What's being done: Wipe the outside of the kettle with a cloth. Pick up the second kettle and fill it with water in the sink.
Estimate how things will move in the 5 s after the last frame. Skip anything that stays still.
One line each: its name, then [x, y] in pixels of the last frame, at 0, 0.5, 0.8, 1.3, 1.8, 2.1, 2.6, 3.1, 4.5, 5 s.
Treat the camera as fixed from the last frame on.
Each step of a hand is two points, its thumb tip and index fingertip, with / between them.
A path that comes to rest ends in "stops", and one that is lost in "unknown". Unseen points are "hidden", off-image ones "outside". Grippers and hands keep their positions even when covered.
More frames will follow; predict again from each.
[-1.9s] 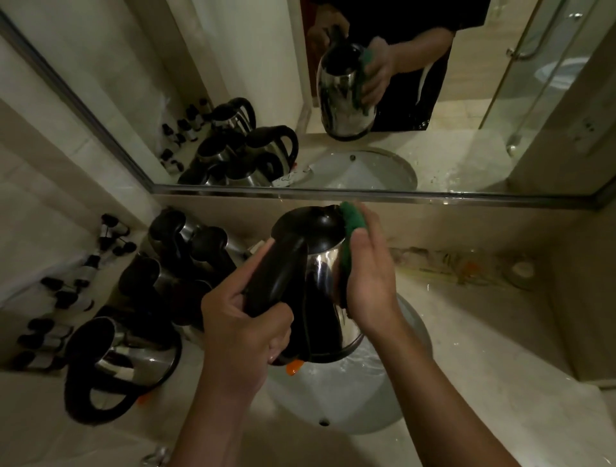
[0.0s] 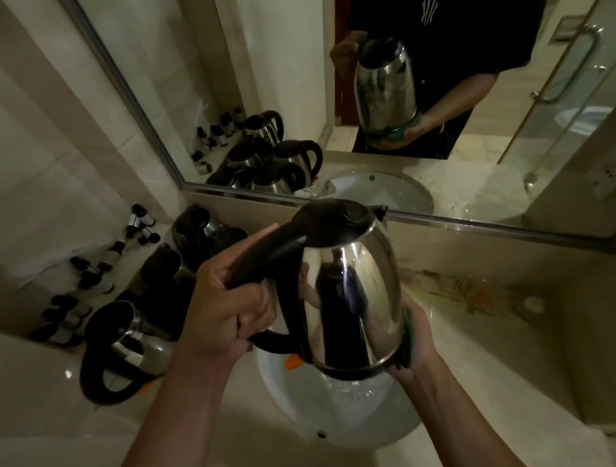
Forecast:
steel kettle with black handle: [332, 289] [367, 304] [413, 321] [507, 340] [552, 354] [569, 354] [578, 357] [521, 353] stops
green cloth: [406, 345] [428, 251] [442, 290] [524, 380] [547, 410] [539, 459] outside outside stops
steel kettle with black handle: [130, 354] [130, 354] [130, 354] [130, 354] [130, 354] [130, 354] [130, 354] [130, 354] [227, 398] [269, 385]
left hand: [277, 300]/[291, 227] [342, 329]/[351, 250] [400, 338]/[411, 271] [490, 348]/[494, 305] [512, 370]/[523, 331] [536, 372]/[558, 328] [553, 376]/[531, 315] [342, 335]/[345, 305] [188, 449]/[186, 409] [230, 404]/[225, 370]
right hand: [380, 286]/[361, 286] [434, 255]/[427, 228] [426, 323]/[433, 284] [521, 378]/[567, 360] [541, 400]/[581, 390] [544, 449]/[557, 435] outside/[506, 456] [368, 345]/[365, 330] [160, 397]/[192, 367] [212, 406]/[225, 389]

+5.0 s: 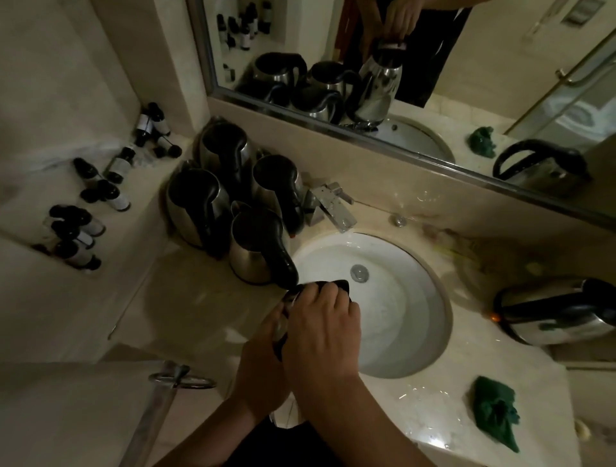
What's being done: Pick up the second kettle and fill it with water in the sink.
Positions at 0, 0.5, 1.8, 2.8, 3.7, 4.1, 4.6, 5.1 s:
steel kettle with black handle: [306, 323] [325, 309] [322, 279] [302, 273] [299, 268] [297, 266] [298, 264] [300, 269]
left hand: [300, 341]/[291, 308] [324, 308]/[322, 303] [345, 271]/[342, 249] [354, 268]/[329, 246] [353, 261]/[331, 244] stops
right hand: [297, 343]/[308, 327] [323, 310]/[325, 282] [357, 241]/[348, 243] [340, 280]/[349, 237] [341, 275]/[352, 231] [341, 278]/[353, 233] stops

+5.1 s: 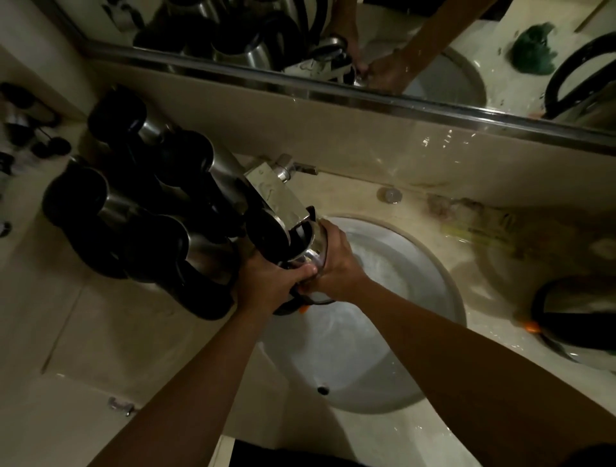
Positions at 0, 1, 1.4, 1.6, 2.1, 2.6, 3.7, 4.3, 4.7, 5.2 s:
left hand: [314, 267]/[286, 244] [316, 267]/[285, 244] [317, 268]/[285, 244] [316, 270]/[285, 246] [316, 268]/[282, 243] [312, 269]/[282, 245] [318, 268]/[284, 245] [318, 266]/[275, 239] [319, 266]/[275, 238] [320, 266]/[284, 243]

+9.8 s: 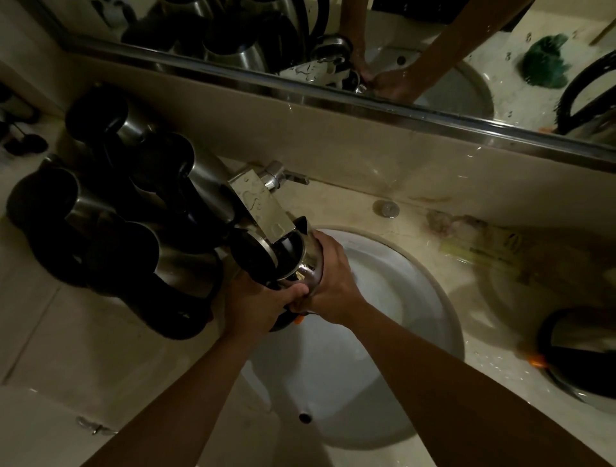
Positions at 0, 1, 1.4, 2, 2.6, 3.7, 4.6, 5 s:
steel kettle with black handle: [283, 265] [283, 265] [284, 265] [284, 264] [283, 264] [280, 266] [318, 329] [323, 336]
left hand: [308, 286]/[275, 250] [308, 288]/[276, 252] [308, 286]/[277, 251] [308, 287]/[280, 254] [306, 289]/[278, 259] [302, 291]/[274, 259] [334, 363]/[303, 303] [329, 358]/[288, 294]
right hand: [286, 304]/[311, 234] [287, 305]/[312, 234] [286, 303]/[312, 235] [287, 304]/[313, 234] [285, 303]/[313, 234] [283, 307]/[312, 236] [294, 258]/[297, 225] [336, 359]/[344, 307]

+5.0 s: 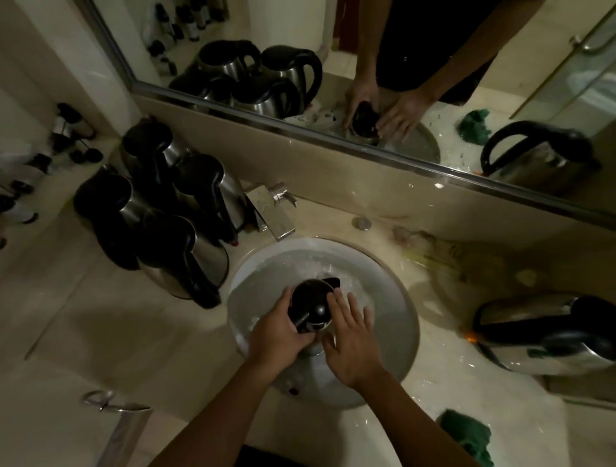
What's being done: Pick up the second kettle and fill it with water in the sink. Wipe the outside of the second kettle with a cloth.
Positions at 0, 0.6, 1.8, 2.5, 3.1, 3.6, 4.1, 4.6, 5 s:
green cloth: [468, 435] [486, 446] [231, 324] [281, 333] [253, 328] [226, 278] [214, 302] [272, 311] [307, 318]
steel kettle with black handle: [314, 313] [313, 310] [246, 352] [243, 345] [243, 316] [237, 295] [227, 307] [227, 310] [251, 309]
left hand: [318, 331]/[287, 282] [316, 334]/[301, 347] [250, 375]/[250, 338] [236, 382]/[223, 321] [234, 342]/[243, 296] [228, 314]/[242, 288] [210, 327]/[223, 269] [182, 333]/[210, 258] [211, 297]/[210, 267]
right hand: [324, 329]/[330, 292] [451, 413]/[470, 409] [248, 322]/[259, 290] [301, 322]/[306, 311] [250, 350]/[258, 322] [273, 273]/[288, 234] [249, 303]/[276, 251] [327, 252]/[303, 240] [342, 230]/[323, 241]

